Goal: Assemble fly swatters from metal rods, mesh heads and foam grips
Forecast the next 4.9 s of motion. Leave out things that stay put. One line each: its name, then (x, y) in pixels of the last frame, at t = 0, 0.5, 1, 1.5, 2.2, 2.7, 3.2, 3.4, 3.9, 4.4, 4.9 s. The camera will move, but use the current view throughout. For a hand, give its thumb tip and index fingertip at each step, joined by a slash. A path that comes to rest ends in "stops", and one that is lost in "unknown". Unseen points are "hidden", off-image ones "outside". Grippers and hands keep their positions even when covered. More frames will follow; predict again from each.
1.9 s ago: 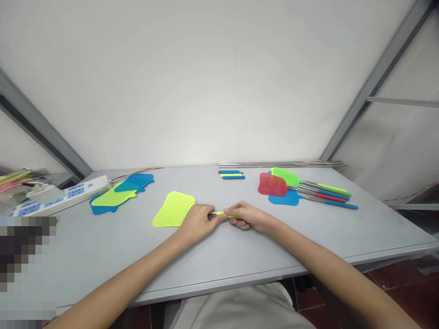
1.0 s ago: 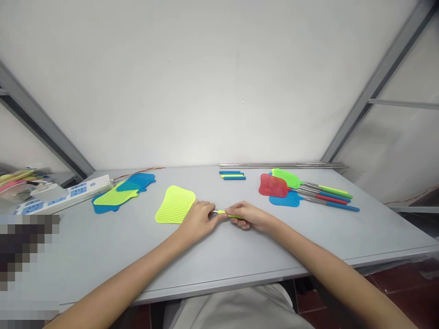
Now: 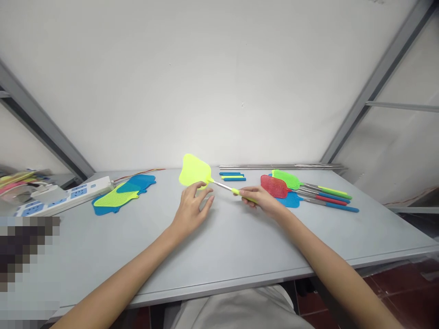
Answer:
neon yellow fly swatter: (208, 178) (267, 158) hidden hidden (308, 192) (299, 191) (276, 194) stops
left hand: (212, 199)/(215, 192) (213, 203)/(216, 205) stops
right hand: (241, 192)/(237, 197) (298, 177)/(290, 176) unknown

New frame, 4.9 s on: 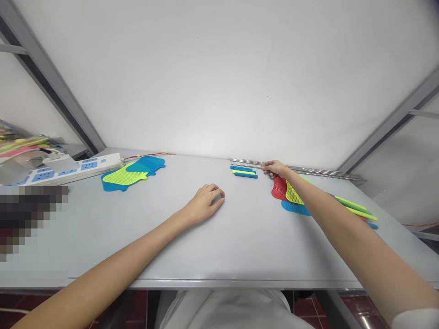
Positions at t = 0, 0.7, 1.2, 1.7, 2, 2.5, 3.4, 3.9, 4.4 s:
long metal rod: (296, 171) (300, 173) (301, 174) (299, 173) (297, 172) (298, 160) (295, 194) (275, 218) (274, 226)
left hand: (224, 200)/(226, 200) (223, 199)/(225, 199) (223, 200)/(226, 200) (223, 200)/(225, 199) (222, 200)/(225, 199) (222, 200)/(225, 199) (226, 201)/(236, 196) (233, 206)/(232, 205) (236, 221)/(230, 225)
right hand: (261, 169)/(263, 169) (269, 170)/(271, 170) (271, 172)/(272, 172) (272, 170)/(272, 170) (272, 169)/(270, 169) (279, 153)/(275, 151) (265, 182)/(257, 185) (250, 209)/(246, 218) (245, 220)/(253, 231)

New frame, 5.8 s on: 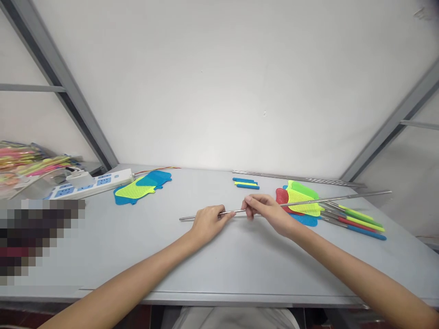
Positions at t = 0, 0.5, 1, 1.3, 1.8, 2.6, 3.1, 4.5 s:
long metal rod: (285, 206) (284, 206) (292, 217) (296, 219) (289, 215) (285, 208) stops
left hand: (234, 213)/(224, 222) (232, 209)/(216, 221) (229, 213)/(223, 215) (228, 215)/(224, 219) (232, 210)/(223, 214) (226, 201)/(207, 211) (225, 204)/(205, 213) (221, 204)/(214, 214)
right hand: (247, 196)/(243, 208) (259, 199)/(253, 219) (258, 212)/(260, 228) (257, 214)/(259, 231) (259, 209)/(260, 224) (273, 198)/(279, 216) (269, 201)/(276, 218) (269, 201)/(273, 218)

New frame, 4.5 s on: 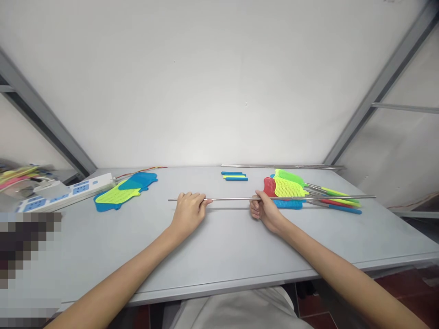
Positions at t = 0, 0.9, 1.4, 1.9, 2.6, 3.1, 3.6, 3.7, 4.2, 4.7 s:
long metal rod: (272, 198) (295, 203) (302, 207) (301, 211) (302, 203) (302, 199) (303, 205) (304, 205) (298, 204) (298, 203)
left hand: (209, 200)/(203, 210) (215, 199)/(207, 201) (217, 205)/(208, 210) (224, 213)/(204, 222) (225, 211)/(209, 220) (220, 206)/(217, 212) (212, 198)/(209, 203) (210, 196)/(206, 200) (196, 187)/(190, 196) (195, 187)/(188, 197)
right hand: (255, 191)/(260, 207) (249, 195)/(252, 208) (248, 196)/(246, 215) (246, 205)/(247, 225) (246, 201)/(246, 219) (248, 197)/(246, 211) (250, 195)/(248, 210) stops

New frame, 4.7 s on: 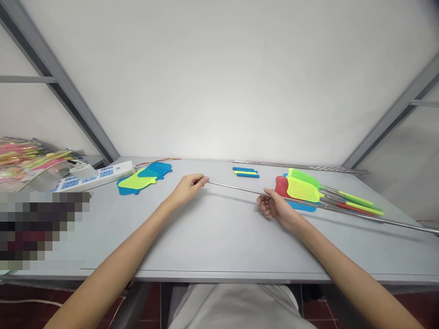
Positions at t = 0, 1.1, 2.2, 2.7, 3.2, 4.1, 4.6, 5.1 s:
long metal rod: (313, 204) (317, 204) (327, 202) (325, 218) (325, 215) (329, 207) (330, 208) (332, 211)
left hand: (208, 179)/(201, 188) (216, 193)/(205, 200) (230, 199)/(219, 209) (231, 200)/(233, 199) (230, 199)/(231, 200) (229, 204)/(236, 199) (222, 214)/(236, 212) (224, 219)/(239, 216)
right hand: (265, 190)/(259, 205) (264, 193)/(266, 213) (262, 195)/(264, 212) (257, 200)/(245, 207) (258, 199)/(247, 207) (259, 195)/(245, 207) (258, 202)/(244, 217) (254, 208)/(242, 224)

